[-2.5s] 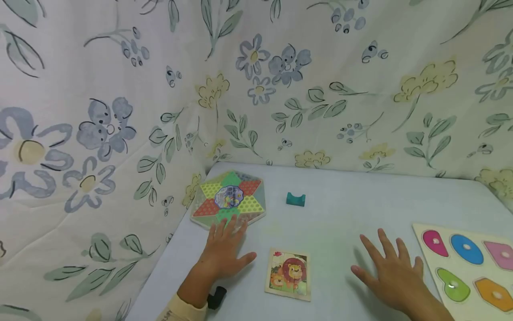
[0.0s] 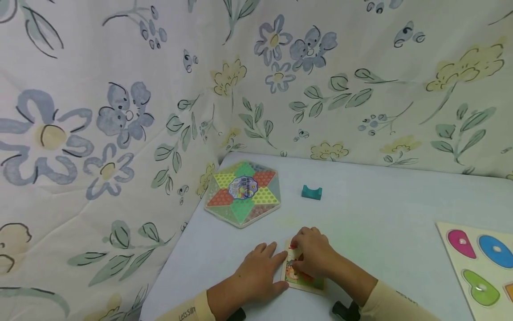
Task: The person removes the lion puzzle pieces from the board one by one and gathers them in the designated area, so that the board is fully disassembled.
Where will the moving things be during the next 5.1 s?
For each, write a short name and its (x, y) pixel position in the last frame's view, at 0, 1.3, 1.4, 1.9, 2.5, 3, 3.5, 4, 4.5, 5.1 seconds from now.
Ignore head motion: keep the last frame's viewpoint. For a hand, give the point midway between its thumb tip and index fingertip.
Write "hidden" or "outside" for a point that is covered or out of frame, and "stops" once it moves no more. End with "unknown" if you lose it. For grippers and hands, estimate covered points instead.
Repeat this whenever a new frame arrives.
cream puzzle piece with red logo: (293, 246) (325, 248) (331, 253) (336, 257) hidden hidden hidden hidden hidden (337, 258)
cream puzzle piece with top of lion's mane: (307, 253) (307, 253) (307, 253) (307, 253) (307, 253) (307, 253) (303, 251) (306, 250) (305, 249) (322, 246)
right hand: (291, 260) (326, 248) (330, 251) (336, 256) (309, 259) (298, 259) (299, 259) (300, 253) (300, 253) (324, 246)

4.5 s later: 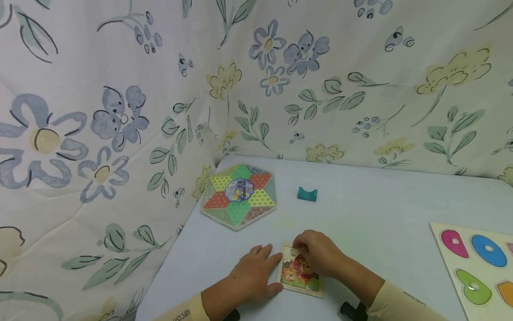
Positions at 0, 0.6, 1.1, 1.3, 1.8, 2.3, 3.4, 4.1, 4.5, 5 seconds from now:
cream puzzle piece with top of lion's mane: (301, 250) (316, 247) (350, 262) (350, 262) hidden hidden hidden (355, 266) stops
puzzle corner piece with dark foliage and mane: (314, 257) (314, 257) (314, 257) (314, 257) (314, 257) (314, 257) (312, 255) (346, 257) (375, 270) (375, 271)
right hand: (295, 254) (318, 247) (350, 262) (349, 264) (340, 262) (308, 270) (308, 261) (346, 255) (376, 268) (371, 267)

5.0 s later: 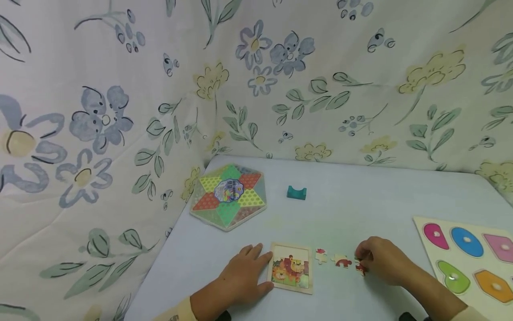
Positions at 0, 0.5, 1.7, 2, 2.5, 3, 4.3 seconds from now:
puzzle edge piece with green bush and orange patch: (279, 264) (279, 264) (277, 262) (278, 261) (278, 262) (279, 259) (323, 274)
right hand: (358, 262) (300, 265) (274, 266) (275, 265) (276, 265) (276, 262) (323, 274)

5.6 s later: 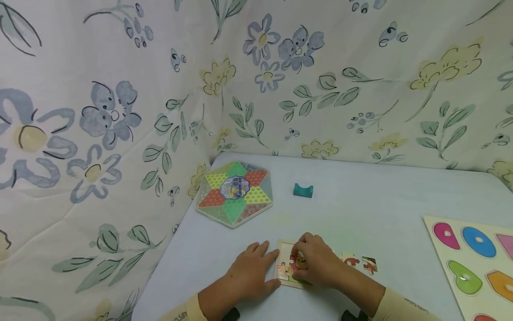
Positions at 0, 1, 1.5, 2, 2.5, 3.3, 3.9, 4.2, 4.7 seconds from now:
puzzle piece with red mane and lion's cheek: (296, 260) (295, 261) (295, 260) (297, 260) (309, 258) (349, 279) hidden hidden hidden
right hand: (291, 269) (292, 266) (292, 266) (294, 261) (312, 255) (350, 276) (329, 271) (308, 272) (302, 272)

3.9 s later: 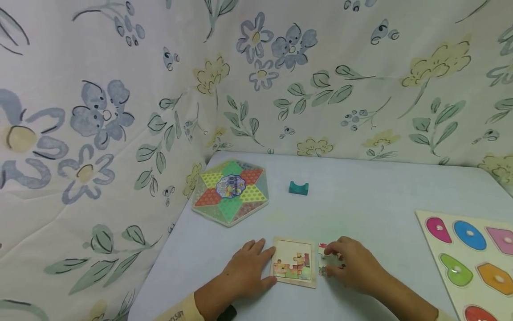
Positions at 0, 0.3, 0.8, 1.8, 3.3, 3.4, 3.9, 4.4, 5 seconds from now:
puzzle edge piece with part of lion's face: (304, 259) (304, 259) (301, 259) (304, 256) (307, 252) (312, 249) (357, 264) (365, 279) hidden
right hand: (324, 267) (303, 268) (297, 269) (304, 259) (301, 254) (306, 252) (358, 268) (365, 281) (340, 269)

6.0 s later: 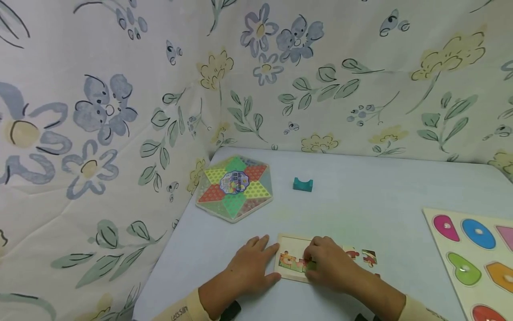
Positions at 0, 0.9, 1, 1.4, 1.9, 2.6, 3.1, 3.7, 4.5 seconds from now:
green grass puzzle corner piece: (309, 266) (356, 274) (366, 281) (377, 303) (378, 301) hidden hidden hidden hidden
puzzle edge piece with lion's body and grass: (297, 264) (297, 264) (297, 264) (297, 264) (297, 264) (297, 264) (293, 261) (292, 258) (303, 255)
right hand: (305, 271) (350, 282) (358, 290) (370, 311) (367, 308) (297, 267) (289, 265) (288, 265) (299, 262)

